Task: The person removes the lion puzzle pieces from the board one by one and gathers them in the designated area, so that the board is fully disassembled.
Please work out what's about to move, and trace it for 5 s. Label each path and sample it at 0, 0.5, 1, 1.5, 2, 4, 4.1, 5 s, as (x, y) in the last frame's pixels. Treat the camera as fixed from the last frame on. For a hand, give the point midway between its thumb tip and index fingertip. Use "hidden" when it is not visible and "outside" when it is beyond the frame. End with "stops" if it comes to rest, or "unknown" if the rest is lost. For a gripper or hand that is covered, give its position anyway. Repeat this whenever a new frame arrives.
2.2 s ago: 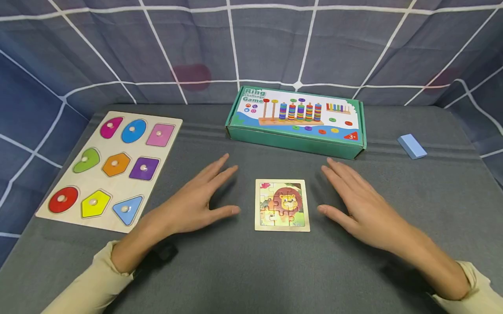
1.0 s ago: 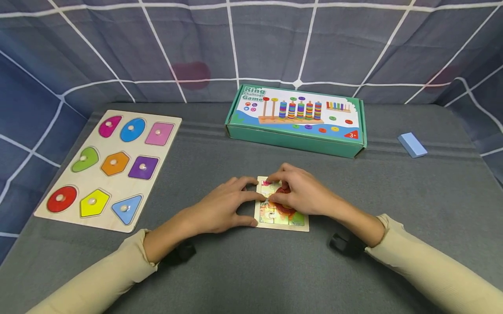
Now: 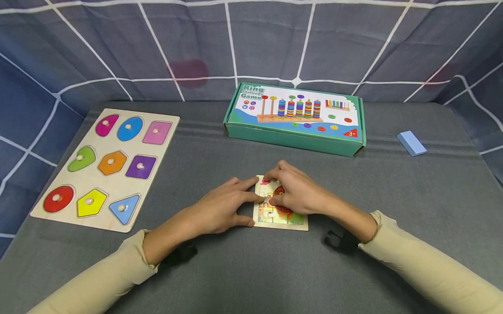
jigsaw corner piece with pink bird: (266, 186) (266, 185) (267, 185) (267, 185) (268, 186) (308, 188) (311, 187) (323, 187)
right hand: (265, 190) (264, 191) (264, 186) (264, 184) (267, 187) (308, 186) (311, 186) (324, 188)

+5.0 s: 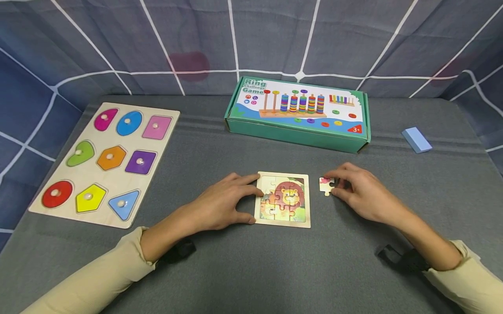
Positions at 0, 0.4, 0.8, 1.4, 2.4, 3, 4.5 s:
right hand: (327, 185) (327, 185) (322, 184) (285, 189) (273, 192) (274, 189) (283, 186)

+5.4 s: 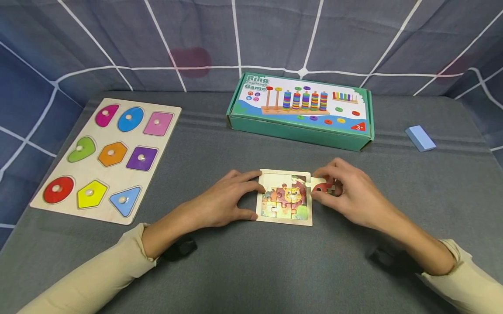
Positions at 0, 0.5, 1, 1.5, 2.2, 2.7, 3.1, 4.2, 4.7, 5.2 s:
jigsaw edge piece with red mane: (319, 184) (335, 186) (348, 184) stops
right hand: (312, 187) (328, 190) (342, 187) (345, 186) (343, 186) (345, 186) (345, 185) (293, 193) stops

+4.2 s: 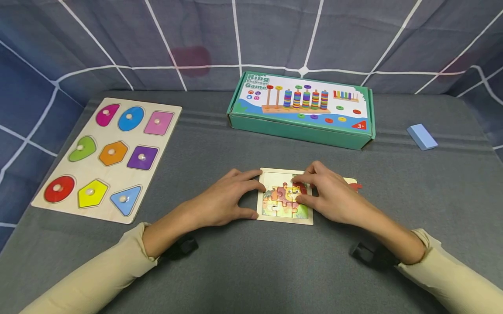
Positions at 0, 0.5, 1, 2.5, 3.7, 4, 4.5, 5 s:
jigsaw corner piece with mane and tree: (299, 184) (300, 184) (300, 184) (302, 182) (322, 189) (334, 189) (366, 185) (375, 190)
right hand: (293, 192) (294, 192) (294, 193) (297, 180) (320, 189) (334, 190) (368, 188) (377, 190)

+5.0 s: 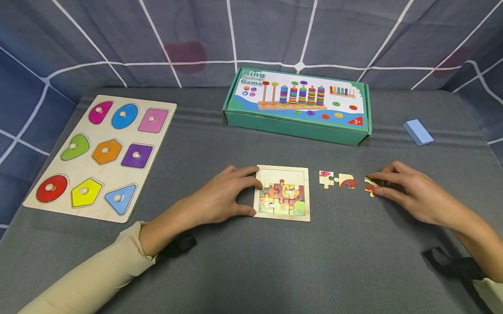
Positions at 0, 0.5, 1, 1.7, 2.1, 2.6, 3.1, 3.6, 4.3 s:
right hand: (373, 186) (370, 187) (369, 187) (330, 189) (291, 195) (269, 196) (266, 197) (267, 194) (267, 191)

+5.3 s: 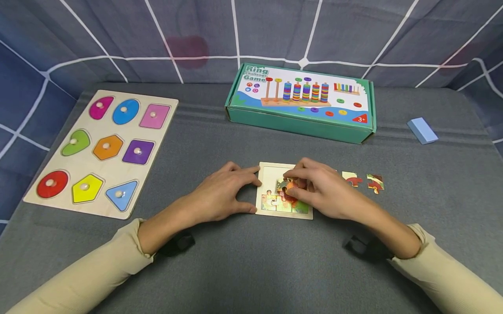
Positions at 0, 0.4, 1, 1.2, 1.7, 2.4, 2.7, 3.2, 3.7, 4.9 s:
jigsaw edge piece with orange lion body: (285, 188) (295, 188) (310, 195) (317, 199) (326, 200) (330, 201) (331, 201) (332, 199) (328, 198) hidden
right hand: (285, 186) (294, 187) (310, 196) (317, 201) (328, 202) (330, 201) (330, 203) (331, 201) (303, 199) (278, 193)

